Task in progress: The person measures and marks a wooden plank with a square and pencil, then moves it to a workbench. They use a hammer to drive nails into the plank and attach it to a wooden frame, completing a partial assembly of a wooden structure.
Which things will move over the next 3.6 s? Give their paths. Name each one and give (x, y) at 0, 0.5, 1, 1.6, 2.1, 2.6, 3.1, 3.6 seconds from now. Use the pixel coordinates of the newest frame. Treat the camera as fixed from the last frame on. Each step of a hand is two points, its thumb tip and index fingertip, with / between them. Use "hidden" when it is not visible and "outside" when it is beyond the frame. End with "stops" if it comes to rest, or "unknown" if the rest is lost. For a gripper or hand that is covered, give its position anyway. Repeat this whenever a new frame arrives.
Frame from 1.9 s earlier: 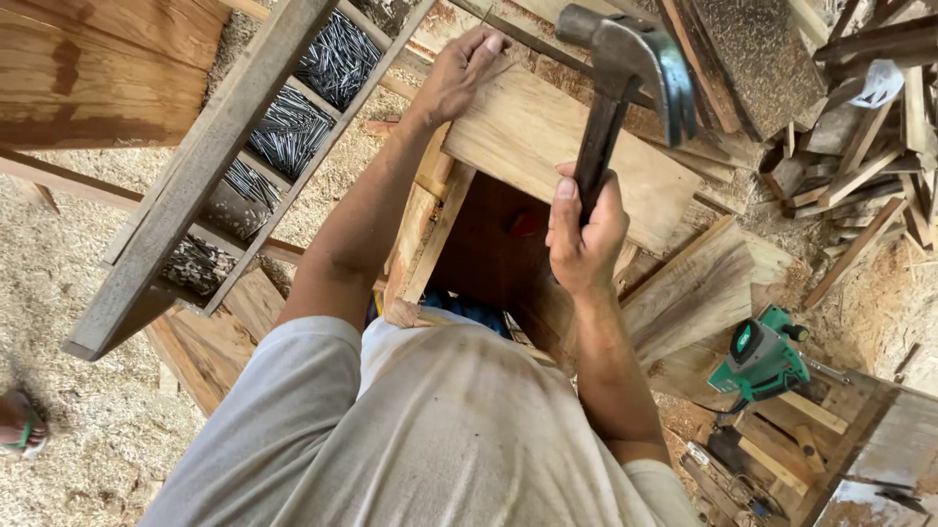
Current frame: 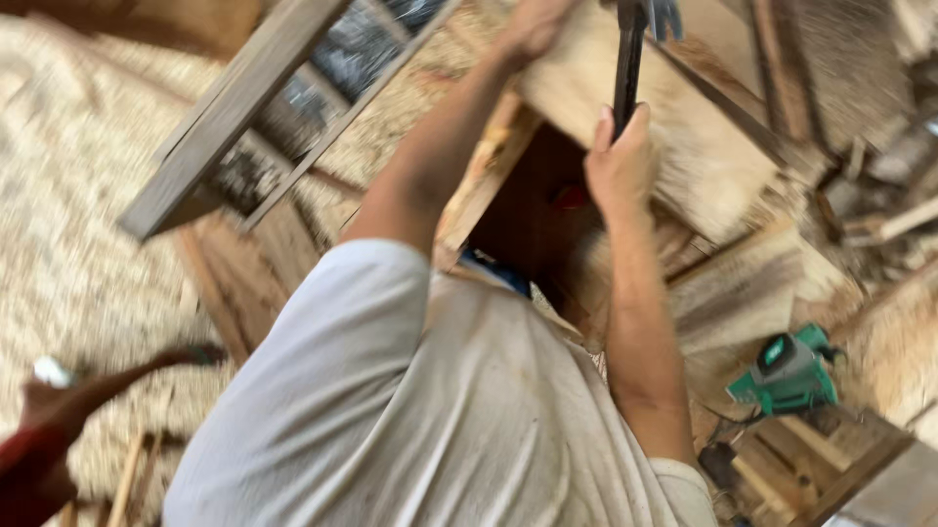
claw hammer with black handle: (629, 62) (626, 134) (612, 137) (607, 166) (720, 197) (726, 231) (574, 166) (565, 182)
right hand: (608, 114)/(627, 120) (600, 169)/(614, 182) (590, 164)/(601, 177) (581, 207)/(588, 201) (638, 241)/(643, 222) (621, 217)/(626, 205) (558, 195)/(578, 196) (555, 204)/(569, 218)

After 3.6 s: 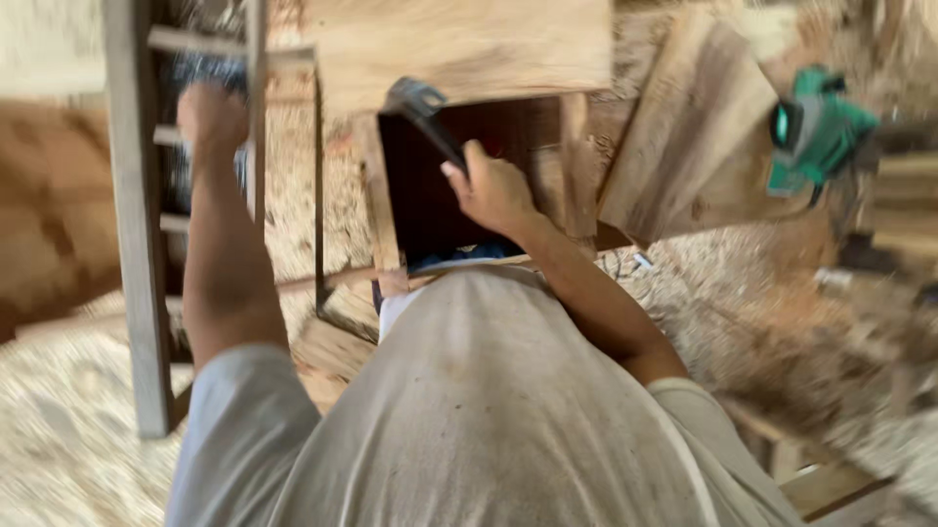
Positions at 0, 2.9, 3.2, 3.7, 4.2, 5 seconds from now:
claw hammer with black handle: (440, 139) (625, 130) (715, 229) (719, 219) (710, 218) (710, 218)
dark-streaked wooden plank: (686, 129) (686, 129) (679, 152) (687, 151) (524, 175) (460, 157)
right hand: (446, 163)/(470, 164) (608, 162)/(608, 166) (706, 213)/(683, 219) (708, 190)/(704, 187) (640, 176)/(636, 169) (580, 155)/(591, 130)

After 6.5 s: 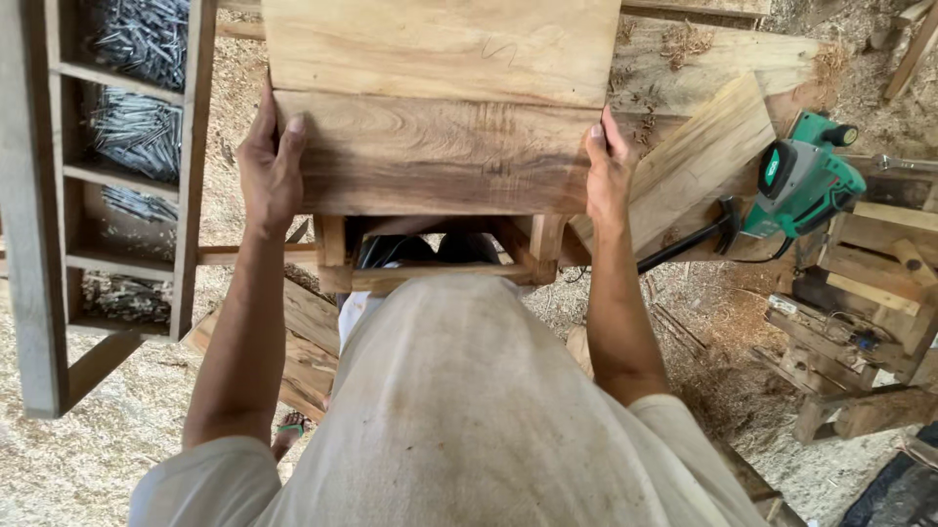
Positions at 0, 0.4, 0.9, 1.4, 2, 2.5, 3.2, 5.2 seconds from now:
claw hammer with black handle: (689, 242) (689, 242) (689, 242) (689, 242) (708, 254) (753, 284) (624, 275) (630, 237)
left hand: (298, 113)/(265, 76) (304, 133)/(267, 100) (295, 117)/(265, 85) (125, 3)/(128, 13) (228, 72)/(229, 103) (458, 154)/(458, 154) (558, 198)/(559, 190) (531, 208)/(510, 148)
right hand: (590, 133)/(608, 103) (594, 149)/(606, 122) (619, 134)/(625, 114) (654, 221)/(663, 224) (680, 248)/(674, 257) (683, 299)/(691, 292) (605, 293)/(618, 283) (608, 264)/(614, 259)

